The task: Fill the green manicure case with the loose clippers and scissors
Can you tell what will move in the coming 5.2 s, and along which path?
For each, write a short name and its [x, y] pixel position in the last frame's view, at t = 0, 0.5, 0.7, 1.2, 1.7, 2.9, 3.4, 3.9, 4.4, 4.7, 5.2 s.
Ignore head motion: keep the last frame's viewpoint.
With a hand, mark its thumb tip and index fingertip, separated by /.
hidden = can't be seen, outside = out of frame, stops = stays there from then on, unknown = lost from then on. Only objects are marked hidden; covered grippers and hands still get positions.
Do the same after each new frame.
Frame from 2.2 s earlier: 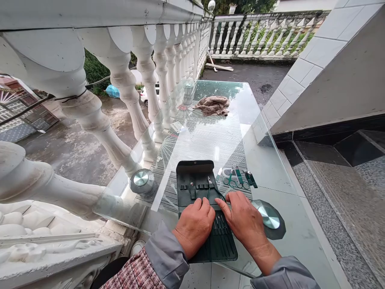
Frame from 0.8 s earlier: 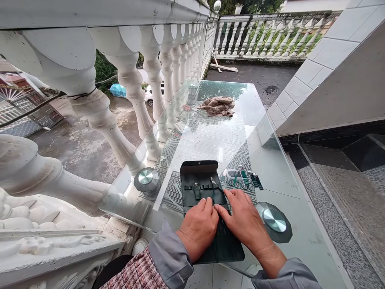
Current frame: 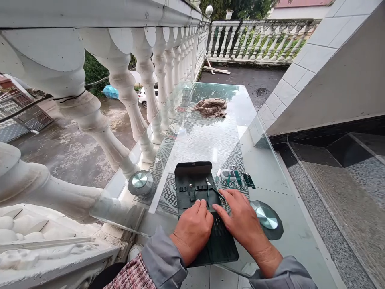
large green nail clipper: [236, 174] [236, 174] [236, 174] [236, 172] [254, 167] [196, 178] [190, 182] [189, 184] [188, 182] [192, 180] [191, 182]
left hand: [207, 217]/[208, 214] [206, 218]/[208, 213] [207, 218]/[208, 214] [207, 220]/[208, 214] [206, 222]/[208, 213] [188, 198]/[195, 197] [187, 202]/[188, 185] [186, 204]/[190, 185] [186, 202]/[190, 186] [187, 201]/[191, 187] [191, 199]/[195, 193]
right hand: [218, 203]/[218, 191] [245, 177]/[243, 174] [238, 174]/[239, 172] [237, 176]/[237, 170] [255, 169]/[257, 163] [195, 180]/[196, 169] [194, 178]/[191, 172] [194, 180]/[188, 172] [192, 179]/[185, 173] [191, 176]/[189, 171] [191, 178]/[189, 174]

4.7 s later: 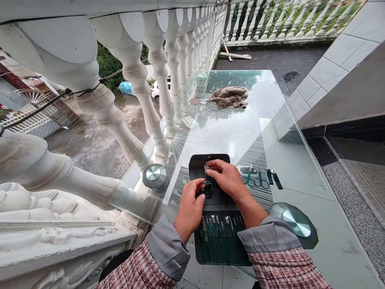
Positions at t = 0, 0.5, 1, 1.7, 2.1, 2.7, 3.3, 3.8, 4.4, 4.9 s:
small green nail clipper: [277, 180] [277, 180] [277, 180] [277, 180] [278, 174] [278, 177] [279, 180] [259, 185] [232, 185] [215, 177]
green manicure case: [217, 207] [217, 208] [218, 211] [215, 216] stops
left hand: [202, 197]/[206, 182] [205, 195]/[210, 189] [201, 187]/[206, 185] [203, 200]/[211, 198] [216, 206]/[224, 208] [220, 213]/[221, 212] stops
right hand: [206, 171]/[204, 166] [206, 173]/[203, 169] [204, 173]/[207, 183] [321, 183]/[323, 176] [275, 175]/[271, 166] [280, 180]/[278, 170] [278, 175]/[277, 167] [259, 180]/[257, 173] [230, 181]/[231, 174] [215, 175]/[213, 168]

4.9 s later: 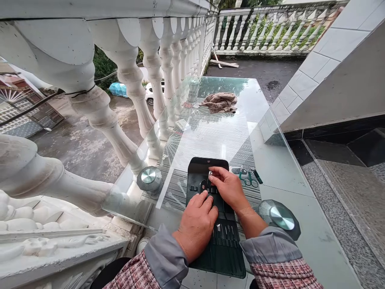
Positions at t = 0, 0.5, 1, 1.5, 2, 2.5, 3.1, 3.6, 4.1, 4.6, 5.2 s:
small green nail clipper: [210, 178] [211, 179] [210, 179] [221, 180] [219, 181] [219, 190] stops
slim green nail clipper: [257, 177] [257, 177] [257, 177] [257, 177] [257, 177] [257, 177] [257, 177] [259, 174] [232, 172] [217, 179] [214, 180]
right hand: [210, 176]/[207, 170] [211, 176]/[209, 169] [209, 177]/[208, 171] [220, 176]/[219, 170] [219, 178]/[216, 172] [219, 180]/[215, 184] [257, 170]/[257, 162] [258, 176]/[256, 169] [234, 178]/[233, 168] [217, 177]/[218, 170] [215, 178]/[213, 173]

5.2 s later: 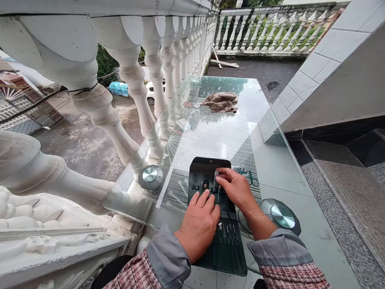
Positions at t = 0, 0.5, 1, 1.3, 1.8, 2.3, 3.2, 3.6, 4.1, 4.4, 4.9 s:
slim green nail clipper: [215, 179] [215, 180] [216, 182] [215, 186] stops
green pointed scissors: [253, 180] [253, 180] [253, 180] [253, 180] [253, 180] [253, 180] [253, 180] [258, 185] [257, 188] [261, 191] [275, 195]
left hand: [218, 216]/[218, 208] [218, 216]/[219, 208] [218, 216]/[219, 207] [218, 216]/[219, 208] [218, 216]/[221, 205] [220, 216]/[221, 204] [221, 217]/[221, 202] [221, 220]/[219, 206] [223, 221]/[224, 218] stops
right hand: [217, 177]/[215, 172] [217, 177]/[214, 172] [217, 177]/[216, 174] [216, 179]/[213, 181] [229, 176]/[223, 178] [240, 203]/[240, 207] [264, 186]/[259, 184] [257, 188]/[258, 192] [266, 190]/[265, 196] [269, 193]/[269, 199] [283, 196]/[284, 204]

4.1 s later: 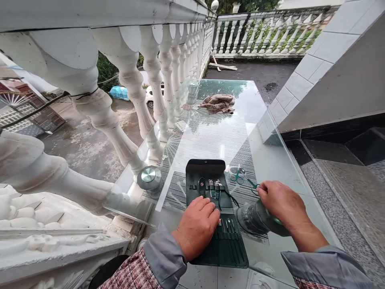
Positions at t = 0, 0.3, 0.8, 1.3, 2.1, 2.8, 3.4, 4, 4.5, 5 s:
green pointed scissors: [254, 186] [258, 190] [271, 193] [296, 201] [223, 218] [211, 223] [212, 207] [211, 205] [210, 198] [210, 198]
left hand: [218, 218]/[220, 215] [220, 217]/[220, 214] [221, 217]/[222, 214] [201, 198]/[207, 198] [225, 209]/[226, 202] [215, 201]/[214, 216] [200, 194]/[201, 188] [201, 196]/[201, 189] [200, 199]/[202, 191] [203, 204]/[208, 200]
right hand: [262, 188]/[262, 195] [265, 192]/[265, 197] [278, 194]/[280, 202] [301, 203]/[306, 197] [240, 229]/[228, 220] [229, 242]/[212, 232] [219, 221]/[211, 218] [216, 220]/[210, 217] [215, 210]/[211, 213] [220, 208]/[213, 209]

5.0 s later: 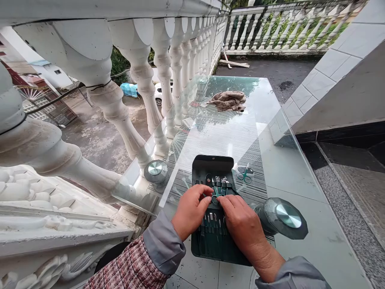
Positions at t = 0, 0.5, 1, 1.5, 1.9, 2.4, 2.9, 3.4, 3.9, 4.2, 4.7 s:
left hand: [208, 199]/[214, 195] [220, 210]/[221, 206] [221, 209]/[217, 209] [221, 209]/[218, 211] [220, 211]/[219, 209] [225, 223]/[226, 216] [221, 216]/[222, 208] stops
right hand: [225, 204]/[218, 204] [237, 193]/[232, 193] [234, 197]/[227, 199] [228, 191]/[222, 189] [225, 188]/[218, 187] [228, 189]/[223, 188] [227, 195]/[223, 197] [225, 183]/[216, 173] [230, 178]/[221, 170] [228, 181]/[218, 174] [240, 177]/[234, 166]

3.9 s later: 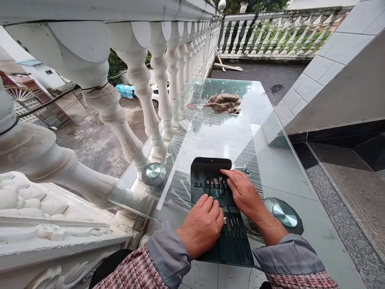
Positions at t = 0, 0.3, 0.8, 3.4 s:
left hand: [221, 219]/[222, 210] [222, 220]/[222, 211] [221, 220]/[222, 211] [232, 227]/[232, 221]
right hand: [228, 179]/[219, 171] [226, 182]/[217, 176] [239, 178]/[232, 167] unknown

